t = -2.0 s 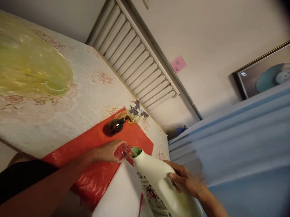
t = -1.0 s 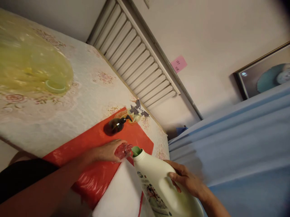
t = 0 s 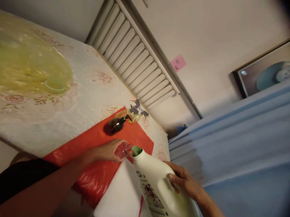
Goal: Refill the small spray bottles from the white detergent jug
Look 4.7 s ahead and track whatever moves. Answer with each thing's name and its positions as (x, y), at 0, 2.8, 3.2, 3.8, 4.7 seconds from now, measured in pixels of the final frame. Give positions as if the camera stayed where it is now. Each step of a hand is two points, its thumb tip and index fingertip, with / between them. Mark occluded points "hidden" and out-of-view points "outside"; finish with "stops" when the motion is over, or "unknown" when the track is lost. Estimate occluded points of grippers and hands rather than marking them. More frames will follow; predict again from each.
white detergent jug: (162, 187) (94, 125) stops
gray trigger spray head with pink tube: hidden (129, 152) (129, 152) (129, 152) (142, 143)
right hand: (168, 174)/(160, 166) (107, 135)/(113, 130) (123, 169)/(131, 156) (138, 189)/(134, 187) (142, 149)/(140, 145)

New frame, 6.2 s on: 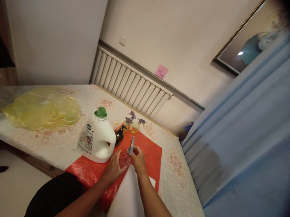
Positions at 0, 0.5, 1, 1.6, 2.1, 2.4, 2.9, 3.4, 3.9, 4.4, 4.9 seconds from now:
right hand: (130, 150)/(129, 148) (129, 151)/(128, 147) (129, 150)/(129, 149) (127, 151)/(129, 147) (128, 151)/(130, 150) (128, 151)/(129, 150) (127, 152)/(130, 149) (127, 152)/(129, 149) (128, 152)/(129, 150) (128, 152)/(129, 151) (135, 157)/(137, 151)

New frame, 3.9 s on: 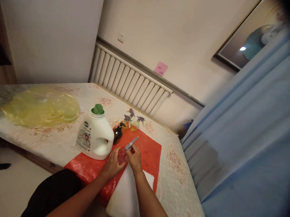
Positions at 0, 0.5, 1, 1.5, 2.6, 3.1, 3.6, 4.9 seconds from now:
pink spray bottle: (122, 156) (122, 156) (122, 155) (123, 153) (159, 141) (161, 142) stops
gray trigger spray head with pink tube: (131, 144) (131, 143) (131, 143) (131, 141) (166, 130) (169, 134) stops
left hand: (124, 159)/(121, 147) (125, 159)/(121, 147) (125, 159)/(120, 146) (128, 157)/(122, 145) (163, 143)/(160, 136) (164, 145)/(162, 138) (157, 149)/(156, 149) (132, 178)/(136, 176)
right hand: (127, 149)/(127, 148) (127, 149)/(127, 148) (134, 154)/(136, 148) (148, 179)/(144, 177) unknown

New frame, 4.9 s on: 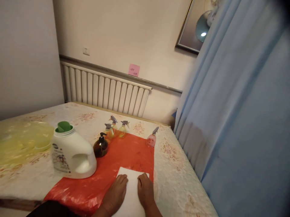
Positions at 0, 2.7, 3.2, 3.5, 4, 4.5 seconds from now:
yellow spray bottle: (122, 131) (128, 138) (118, 160) (119, 162) (119, 167) (122, 167)
gray trigger spray head with pale yellow collar: (125, 123) (134, 126) (128, 143) (131, 146) (124, 149) (132, 152)
right hand: (141, 180)/(138, 182) (124, 137)/(128, 133) (114, 157)/(119, 148) (125, 144)/(126, 147) (117, 150)/(119, 153) (125, 151)/(126, 154)

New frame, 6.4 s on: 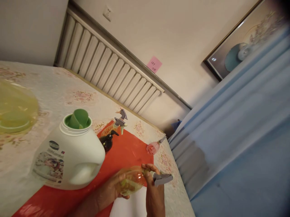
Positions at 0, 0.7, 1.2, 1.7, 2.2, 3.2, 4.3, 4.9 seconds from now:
yellow spray bottle: (130, 181) (128, 170) (124, 167) (120, 177) outside outside outside outside
gray trigger spray head with pale yellow collar: (162, 179) (191, 185) (152, 163) (129, 160) (134, 168) stops
left hand: (127, 174)/(137, 169) (120, 162)/(130, 163) (118, 160)/(126, 163) (112, 169)/(123, 172) outside/(136, 207) outside outside unknown
right hand: (146, 169)/(147, 166) (179, 169)/(176, 170) (147, 166)/(147, 168) (131, 176)/(131, 169) outside/(141, 205) outside outside outside

